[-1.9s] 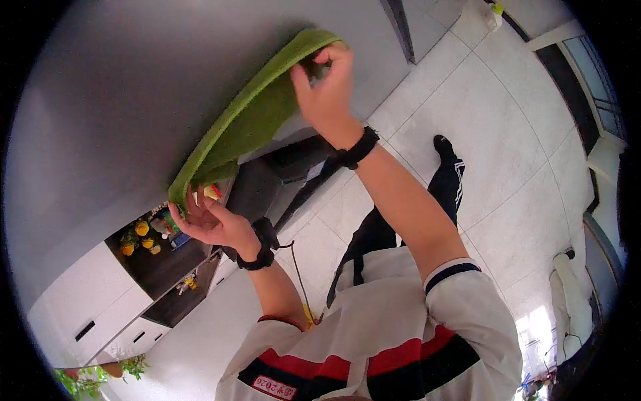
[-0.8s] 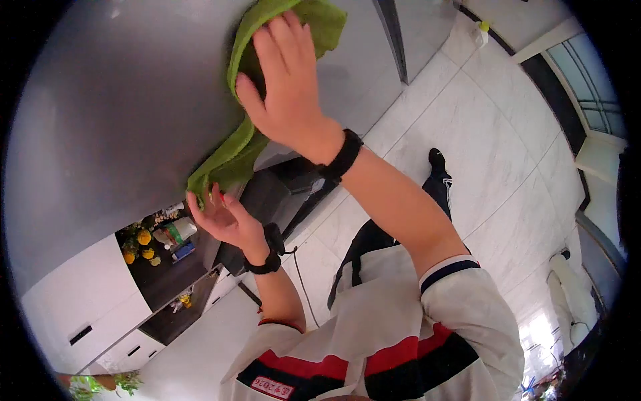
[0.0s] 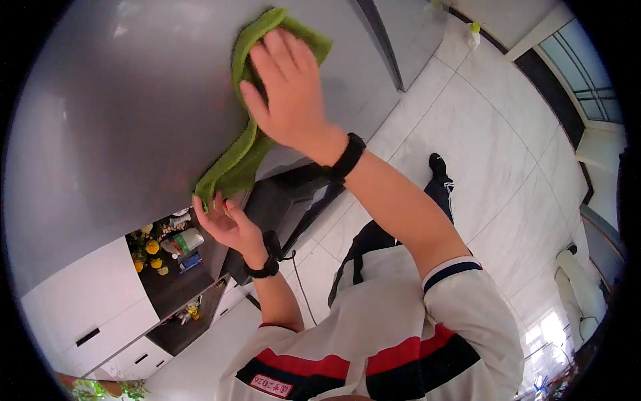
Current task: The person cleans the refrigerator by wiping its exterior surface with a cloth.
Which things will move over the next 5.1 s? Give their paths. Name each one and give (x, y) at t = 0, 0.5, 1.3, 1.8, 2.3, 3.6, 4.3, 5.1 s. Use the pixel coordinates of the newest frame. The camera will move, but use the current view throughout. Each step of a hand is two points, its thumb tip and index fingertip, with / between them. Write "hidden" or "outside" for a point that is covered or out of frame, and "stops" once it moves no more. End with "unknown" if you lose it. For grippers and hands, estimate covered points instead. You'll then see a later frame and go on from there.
green cleaning cloth: (250, 125) (242, 127) (136, 106) (159, 146) (163, 125) (180, 182) (216, 111) (196, 143)
left hand: (227, 201)/(195, 197) (224, 200)/(192, 196) (175, 216)/(140, 217) (180, 214)/(146, 215) (175, 218)/(144, 215) (145, 217)/(107, 228) (229, 132)/(171, 124) (197, 196)/(155, 203)
right hand: (246, 92)/(248, 52) (239, 88)/(244, 46) (143, 130)/(106, 97) (126, 96)/(112, 42) (142, 102)/(125, 72) (207, 164)/(179, 142) (239, 119)/(219, 89) (209, 151)/(193, 124)

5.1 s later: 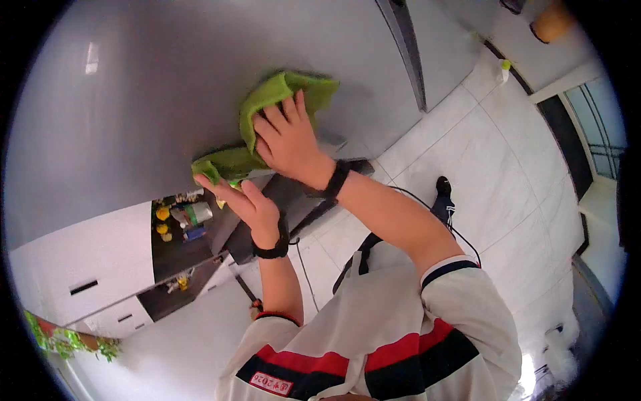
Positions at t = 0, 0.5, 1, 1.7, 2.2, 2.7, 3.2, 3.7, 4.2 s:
green cleaning cloth: (248, 130) (262, 115) (303, 116) (294, 146) (290, 158) (301, 153) (281, 169) (313, 124) (335, 102)
left hand: (242, 178)/(197, 176) (254, 180)/(205, 169) (282, 167)/(233, 152) (282, 170)/(241, 153) (280, 184)/(243, 167) (281, 186)/(245, 169) (276, 195)/(249, 176) (279, 173)/(249, 155) (316, 135)/(280, 114)
right hand: (257, 140)/(249, 113) (267, 67)/(289, 22) (332, 90)/(361, 64) (304, 150)/(296, 122) (298, 150)/(307, 124) (322, 120)/(341, 97) (280, 177)/(287, 154) (319, 103)/(353, 82) (322, 119)/(343, 87)

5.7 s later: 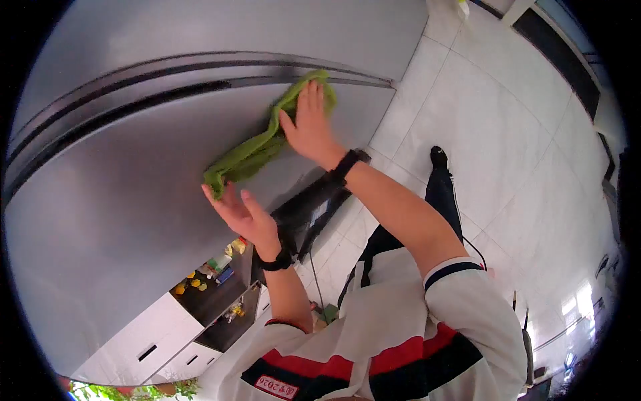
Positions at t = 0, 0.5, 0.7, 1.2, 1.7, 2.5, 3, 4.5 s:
green cleaning cloth: (268, 140) (256, 194) (258, 212) (236, 221) (241, 205) (258, 218) (262, 201) (262, 226)
left hand: (244, 190)/(205, 184) (251, 236)/(222, 230) (253, 242)/(226, 235) (239, 255)/(211, 250) (243, 250)/(212, 245) (251, 249)/(225, 243) (251, 247)/(224, 240) (253, 252)/(226, 245)
right hand: (278, 114)/(307, 84) (256, 177)/(274, 147) (260, 205)/(268, 179) (219, 192)/(222, 158) (252, 163)/(273, 133) (263, 198)/(256, 180) (278, 163)/(293, 141) (276, 214)/(266, 200)

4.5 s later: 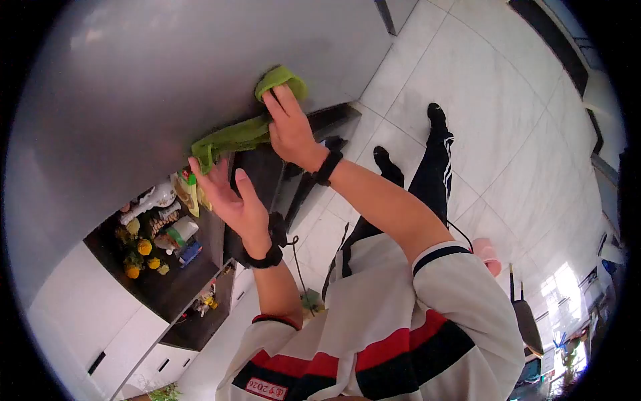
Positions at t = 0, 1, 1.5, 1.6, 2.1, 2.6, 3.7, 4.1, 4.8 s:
green cleaning cloth: (255, 128) (286, 81) (288, 120) (290, 120) (312, 45) (340, 12) outside outside outside
left hand: (238, 169)/(191, 157) (271, 123)/(231, 100) (275, 136)/(248, 117) (274, 140)/(249, 120) (279, 100)/(247, 78) (311, 37)/(276, 12) outside outside outside
right hand: (275, 123)/(265, 92) (300, 68)/(314, 34) (295, 130)/(304, 98) (300, 130)/(302, 96) (322, 20)/outside (351, 12)/outside outside outside outside

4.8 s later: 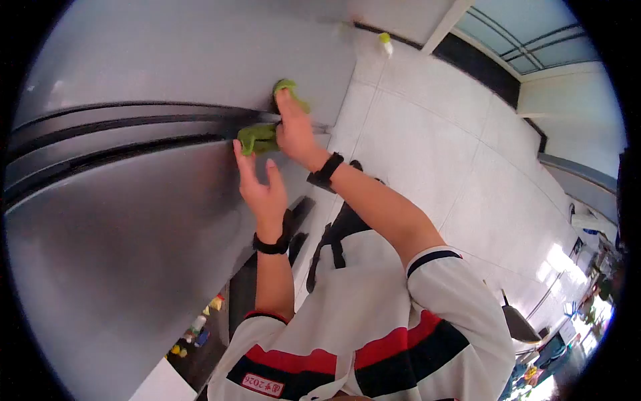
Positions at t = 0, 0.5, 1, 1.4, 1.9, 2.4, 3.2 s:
green cleaning cloth: (268, 132) (253, 92) (293, 21) (312, 34) (289, 52) (288, 17) (506, 27)
left hand: (268, 162)/(236, 140) (260, 130)/(222, 106) (281, 62)/(254, 40) (297, 70)/(287, 55) (293, 105)/(274, 93) (262, 84)/(223, 70) (459, 57)/(455, 47)
right hand: (283, 125)/(281, 91) (269, 67)/(250, 23) outside (318, 20)/outside (303, 50)/(288, 21) outside outside

